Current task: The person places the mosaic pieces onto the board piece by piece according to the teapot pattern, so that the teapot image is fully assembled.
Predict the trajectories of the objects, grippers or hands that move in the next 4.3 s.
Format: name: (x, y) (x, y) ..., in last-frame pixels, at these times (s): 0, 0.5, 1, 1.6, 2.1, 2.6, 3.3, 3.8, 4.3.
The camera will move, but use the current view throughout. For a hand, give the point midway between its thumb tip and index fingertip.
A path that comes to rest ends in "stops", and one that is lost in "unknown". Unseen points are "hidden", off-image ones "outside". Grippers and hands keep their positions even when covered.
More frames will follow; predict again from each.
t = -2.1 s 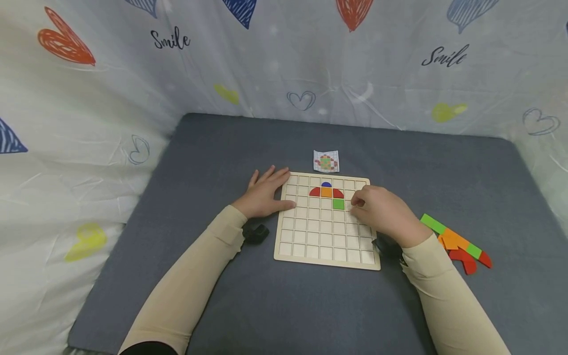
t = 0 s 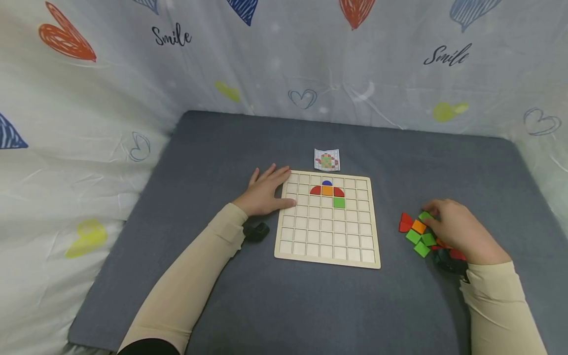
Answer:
green square tile: (425, 216) (414, 211) (388, 201) (355, 199) (335, 200) (326, 200) stops
right hand: (422, 217) (411, 209) (385, 200) (352, 197) (331, 199) (322, 199) stops

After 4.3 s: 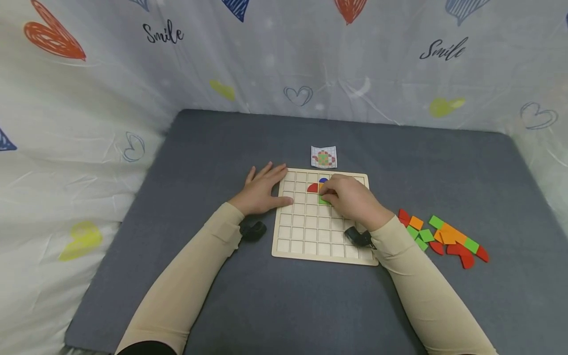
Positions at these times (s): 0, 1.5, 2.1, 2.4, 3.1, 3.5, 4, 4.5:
green square tile: (413, 232) (413, 232) (413, 232) (413, 232) (411, 232) (410, 231) (399, 233) (385, 226)
right hand: (319, 197) (368, 203) (401, 209) (409, 214) (410, 232) (409, 236) (397, 237) (383, 228)

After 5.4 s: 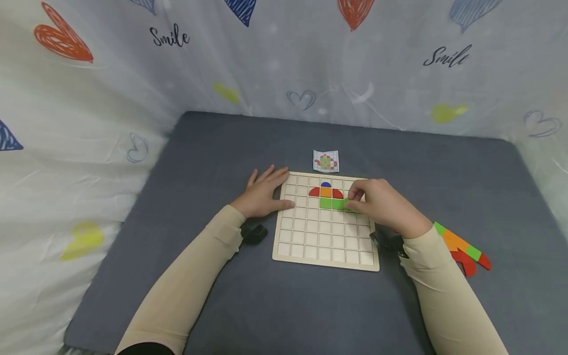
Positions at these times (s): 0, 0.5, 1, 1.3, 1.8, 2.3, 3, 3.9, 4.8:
green square tile: (347, 204) (323, 201) (313, 200) stops
right hand: (347, 205) (323, 201) (310, 199) (309, 201) (310, 199) (321, 205) (363, 213) (412, 234) (426, 240)

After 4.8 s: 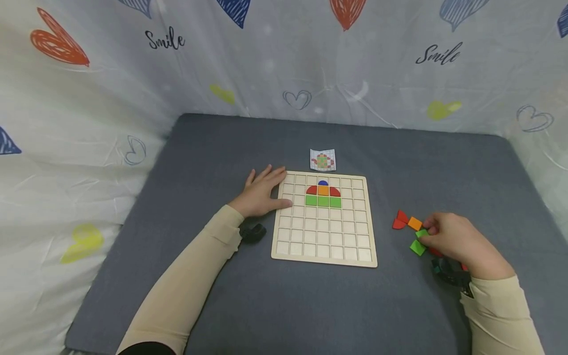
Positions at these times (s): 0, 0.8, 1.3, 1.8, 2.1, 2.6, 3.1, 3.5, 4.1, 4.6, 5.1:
green square tile: (422, 234) (408, 223) (367, 212) (338, 207) (327, 210) stops
right hand: (422, 236) (405, 227) (367, 218) (338, 208) (326, 209) (320, 213) (320, 212) (320, 212) (324, 213) (346, 209) (383, 207)

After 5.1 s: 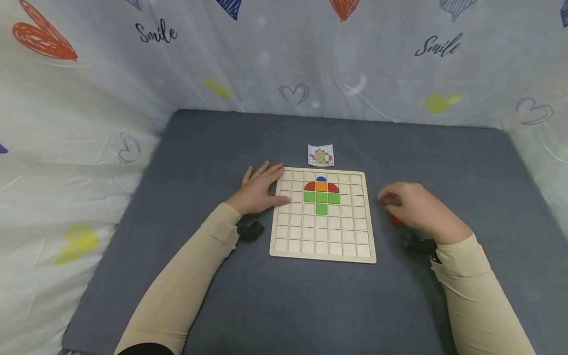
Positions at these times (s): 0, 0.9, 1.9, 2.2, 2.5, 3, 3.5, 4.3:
orange square tile: hidden (413, 217) (395, 210) (374, 207) (357, 203) (338, 204) (334, 208) (333, 209)
right hand: (381, 203) (408, 218) (395, 212) (374, 207) (358, 204) (338, 204) (334, 208) (334, 211)

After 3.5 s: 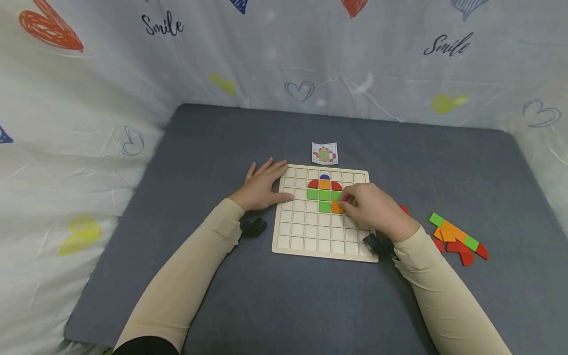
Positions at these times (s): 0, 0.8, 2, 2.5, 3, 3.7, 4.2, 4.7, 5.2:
orange square tile: (448, 235) (448, 235) (448, 235) (448, 235) (448, 235) (448, 235) (445, 233) (440, 231) (431, 224)
right hand: (337, 207) (337, 210) (367, 209) (393, 207) (426, 212) (444, 222) (441, 231) (438, 234) (424, 229)

